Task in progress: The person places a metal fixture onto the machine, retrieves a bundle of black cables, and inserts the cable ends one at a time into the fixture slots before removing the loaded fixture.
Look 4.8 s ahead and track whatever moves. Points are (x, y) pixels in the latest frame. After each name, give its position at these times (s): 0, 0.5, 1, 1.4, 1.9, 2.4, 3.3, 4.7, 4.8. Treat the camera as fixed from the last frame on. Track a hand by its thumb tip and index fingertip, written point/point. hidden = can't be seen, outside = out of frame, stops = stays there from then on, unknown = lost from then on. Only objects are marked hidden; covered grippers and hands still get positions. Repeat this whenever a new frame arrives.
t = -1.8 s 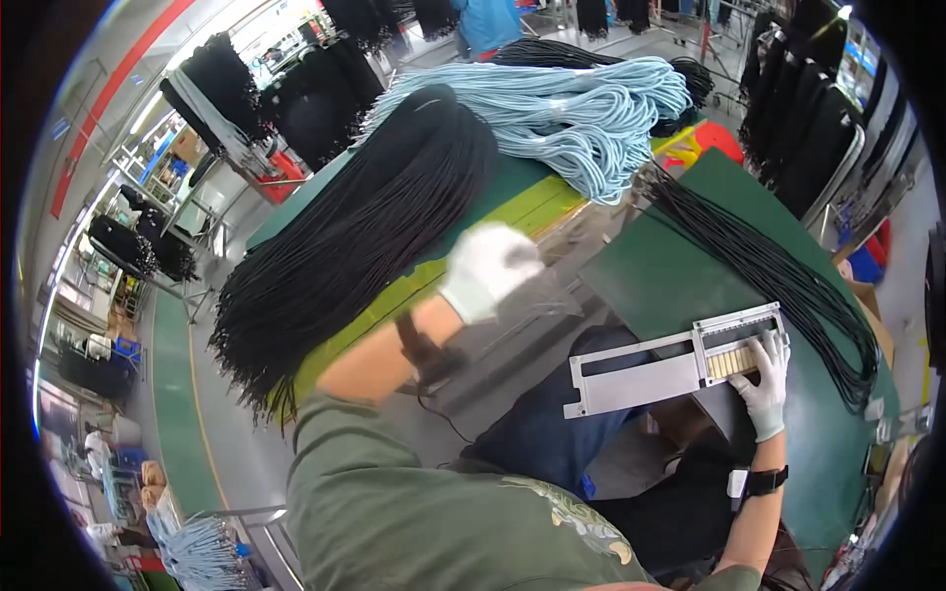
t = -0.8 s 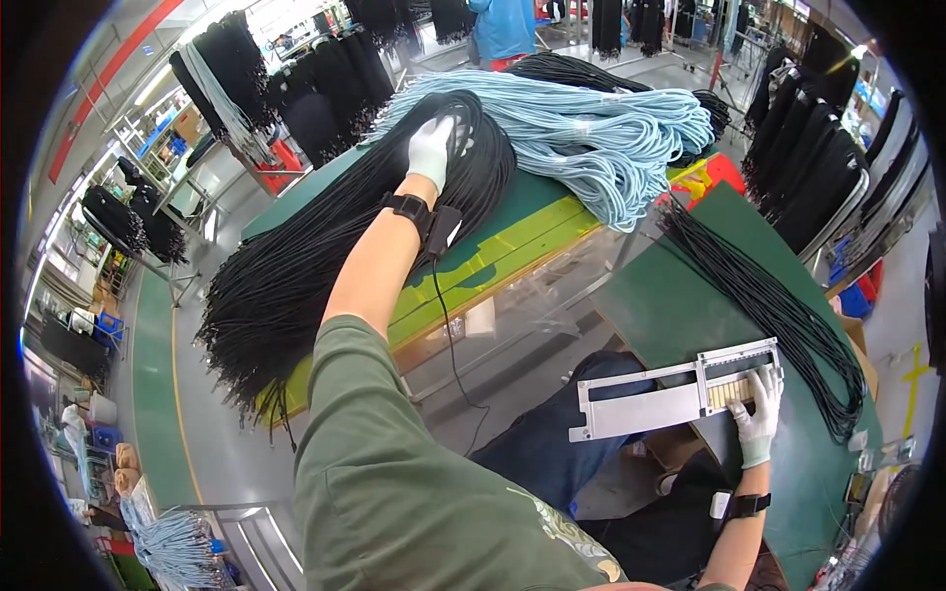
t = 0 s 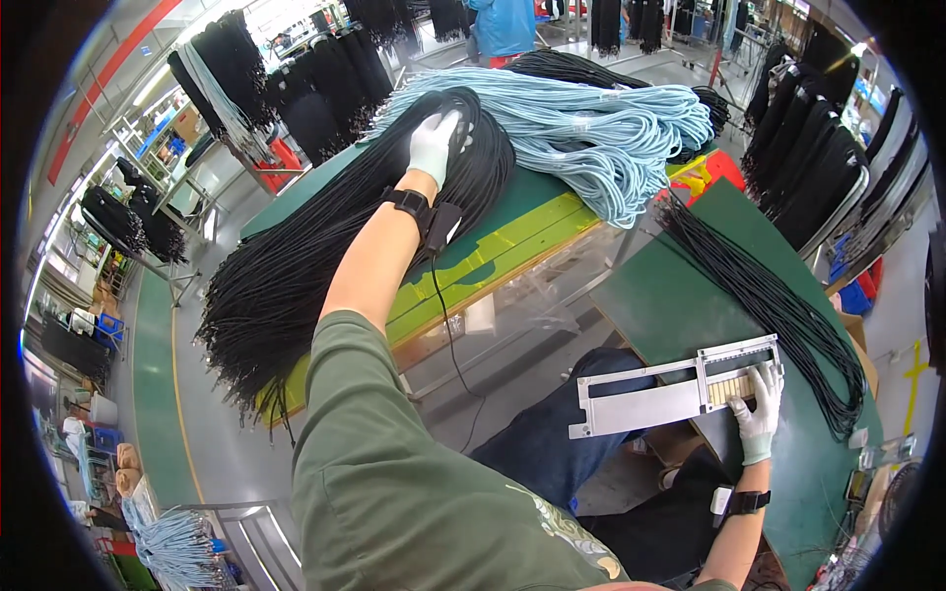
small bundle of black cables: hidden (347, 181) (425, 246) (437, 267) (437, 269) (743, 414) (797, 492) (797, 455) (796, 455)
left hand: (458, 116)/(464, 115) (431, 115)/(434, 128) (509, 345)/(506, 317) (424, 283)/(440, 272) (209, 242)/(213, 228) (620, 294)/(631, 296) (667, 369)/(687, 332) (701, 365)/(698, 362) (701, 369)/(698, 366)
right hand: (729, 401)/(755, 370) (770, 370)/(774, 350) (525, 270)/(516, 273) (641, 307)/(546, 291) (855, 335)/(864, 295) (864, 486)/(860, 481) (757, 402)/(775, 377) (724, 395)/(729, 390) (719, 394)/(724, 389)

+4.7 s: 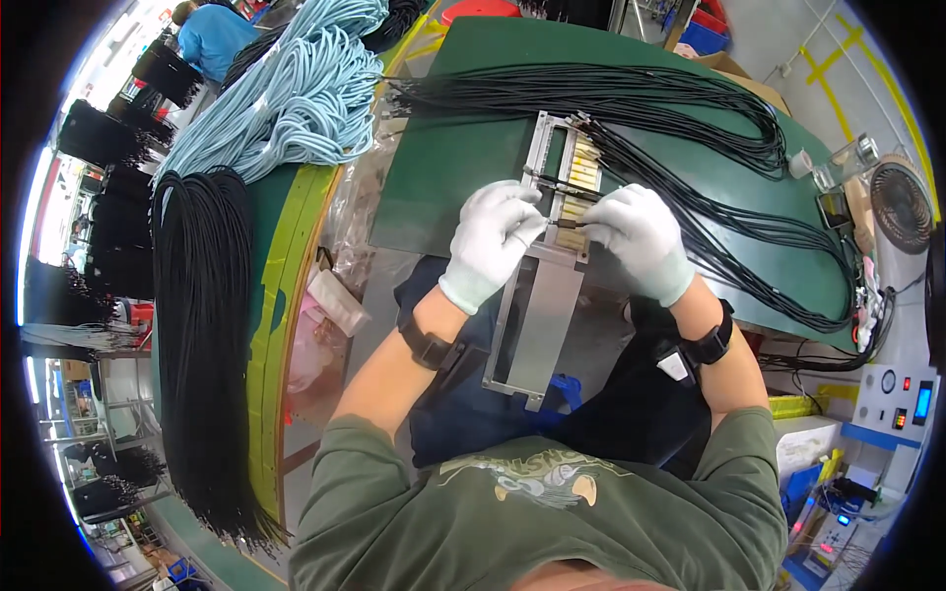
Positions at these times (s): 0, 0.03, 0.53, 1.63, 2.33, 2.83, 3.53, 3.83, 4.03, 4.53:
left hand: (533, 219)/(529, 217) (535, 223)/(532, 222) (509, 217)/(509, 209) (561, 257)/(560, 238) (517, 215)/(513, 211) (509, 209)/(508, 204) (538, 232)/(541, 212) (565, 254)/(569, 229) (552, 230)/(548, 212) (542, 215)/(533, 213)
right hand: (585, 230)/(589, 221) (579, 234)/(583, 224) (597, 245)/(598, 237) (617, 207)/(622, 202) (603, 234)/(606, 228) (616, 231)/(618, 230) (605, 239)/(611, 237) (607, 216)/(615, 213) (612, 210)/(619, 202) (571, 238)/(571, 231)

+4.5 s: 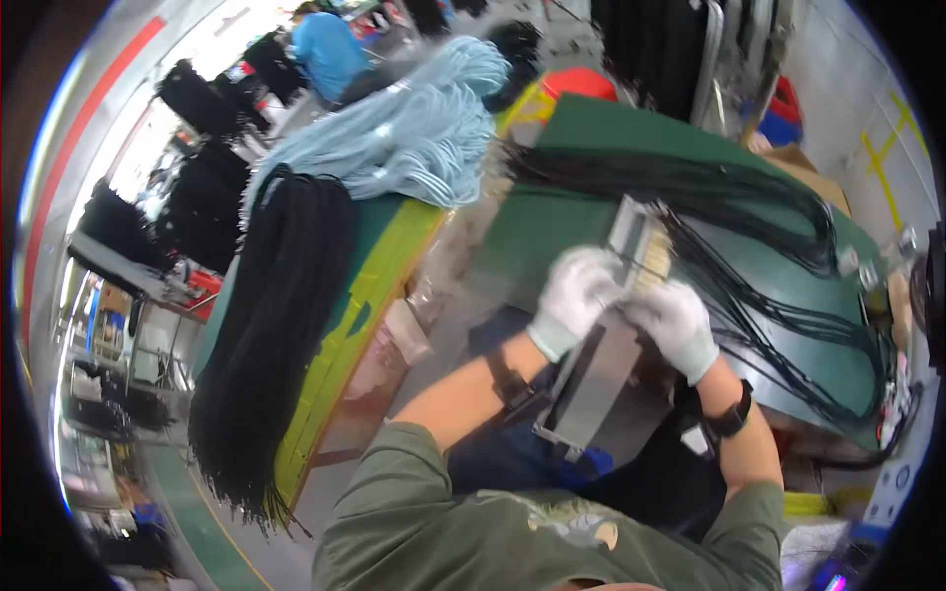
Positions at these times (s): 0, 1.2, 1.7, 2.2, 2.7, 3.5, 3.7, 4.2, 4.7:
small bundle of black cables: (774, 332) (777, 324) (753, 309) (759, 304) (769, 326) (774, 329) (785, 331) (767, 325) (767, 328)
left hand: (617, 289)/(611, 286) (641, 310)/(638, 295) (641, 287)/(625, 283) (631, 279)/(613, 274) (593, 262)/(593, 256) (632, 306)/(636, 283) (638, 318)/(640, 286) (637, 277)/(625, 275) (604, 259)/(600, 258)
right hand: (638, 313)/(640, 307) (684, 282)/(689, 274) (658, 288)/(663, 282) (678, 297)/(679, 291) (667, 294)/(672, 291) (666, 300)/(671, 299) (683, 267)/(690, 263) (655, 288)/(659, 279) (671, 288)/(674, 284)

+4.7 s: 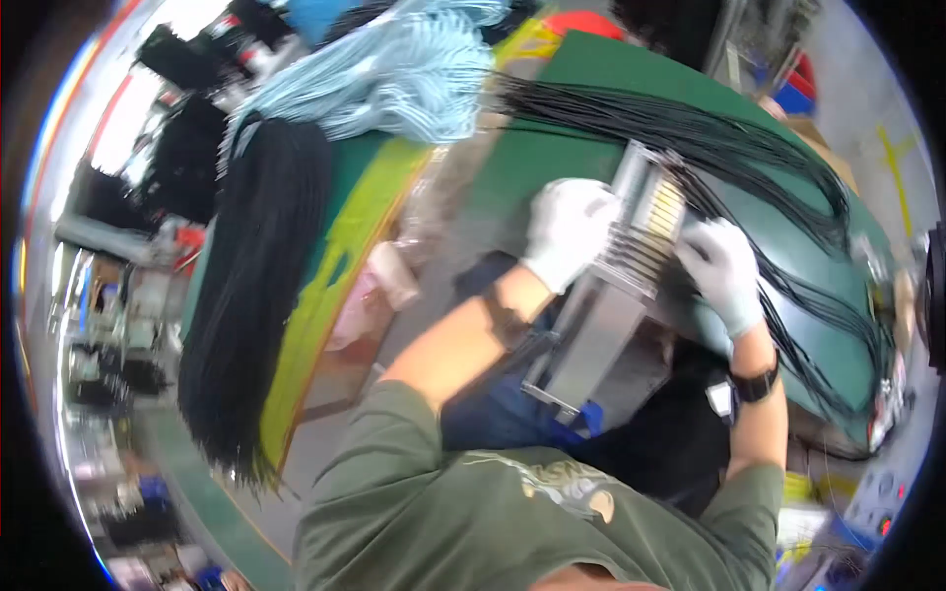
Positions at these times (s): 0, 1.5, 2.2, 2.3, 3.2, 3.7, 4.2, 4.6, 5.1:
slotted metal fixture: (615, 278) (622, 280) (622, 284) (612, 276) (622, 275) (649, 287) (625, 286) (625, 291) (621, 282)
small bundle of black cables: (783, 307) (795, 303) (790, 314) (791, 305) (800, 304) (791, 285) (786, 300) (786, 317) (800, 316)
left hand: (614, 208)/(609, 207) (654, 218)/(638, 216) (642, 210)/(633, 204) (624, 199)/(617, 194) (644, 247)/(647, 233) (665, 261)/(662, 245) (652, 213)/(633, 211) (649, 224)/(637, 221) (614, 196)/(612, 191)
right hand: (685, 248)/(689, 245) (700, 238)/(701, 228) (697, 249)/(698, 239) (689, 246)/(692, 239) (704, 215)/(711, 204) (723, 220)/(726, 213) (692, 229)/(696, 218) (694, 251)/(698, 239) (696, 239)/(700, 240)

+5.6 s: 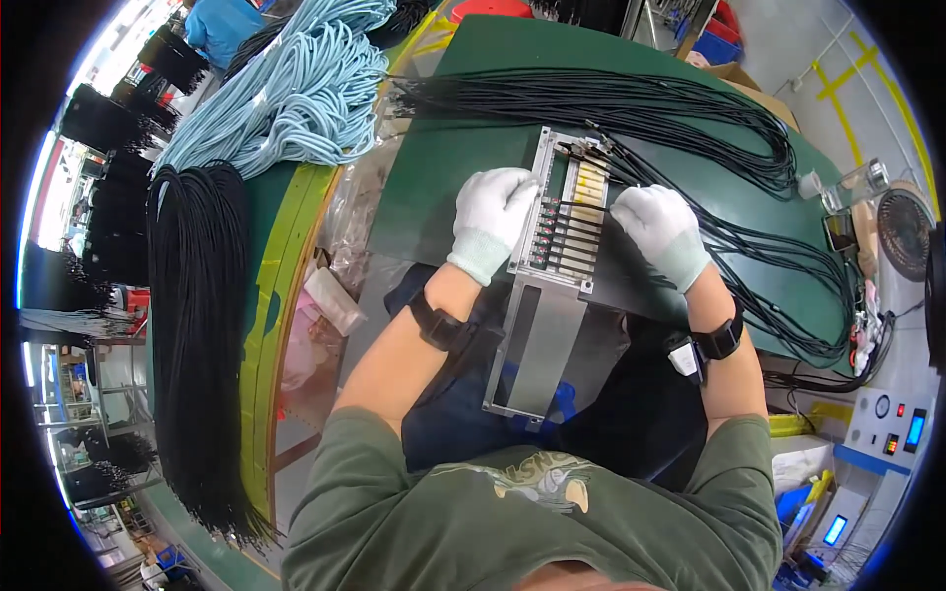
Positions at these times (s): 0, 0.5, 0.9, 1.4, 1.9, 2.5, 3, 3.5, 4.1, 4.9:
small bundle of black cables: (748, 266) (743, 252) (736, 253) (732, 246) (751, 266) stops
left hand: (529, 186)/(528, 180) (565, 211)/(564, 189) (593, 226)/(591, 211) (563, 171)/(546, 175) (554, 172)/(541, 170) (530, 169)/(524, 166) (531, 171)/(525, 167) (531, 173)/(526, 169) (547, 181)/(546, 173) (576, 191)/(563, 184)
right hand: (617, 209)/(625, 211) (608, 205)/(617, 205) (645, 185)/(648, 173) (630, 192)/(628, 181) (629, 200)/(627, 185) (624, 203)/(628, 198) (621, 200)/(626, 196) (624, 199)/(629, 197) (608, 201)/(615, 204) (588, 204)/(590, 192)

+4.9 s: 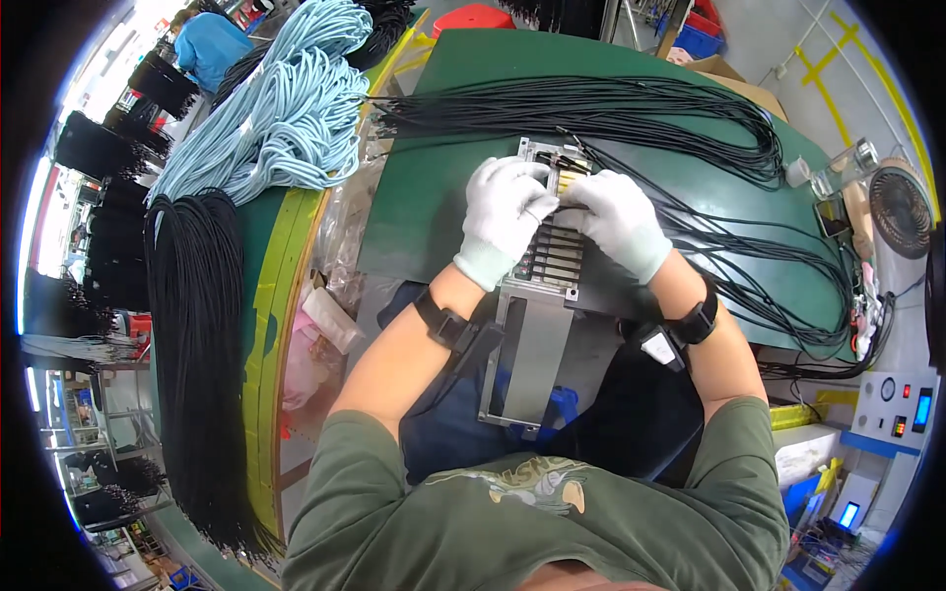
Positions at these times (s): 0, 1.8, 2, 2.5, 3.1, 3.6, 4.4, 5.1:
left hand: (557, 203)/(543, 197) (516, 189)/(511, 180) (517, 186)/(513, 184) (519, 186)/(512, 182) (535, 185)/(531, 184) (525, 190)/(522, 186) (516, 183)/(516, 171) (547, 190)/(541, 179)
right hand: (570, 215)/(572, 203) (605, 218)/(582, 212) (603, 255)/(578, 249) (611, 180)/(613, 172) (571, 194)/(575, 185) (592, 203)/(596, 196) (602, 195)/(602, 189) (601, 186)/(606, 177)

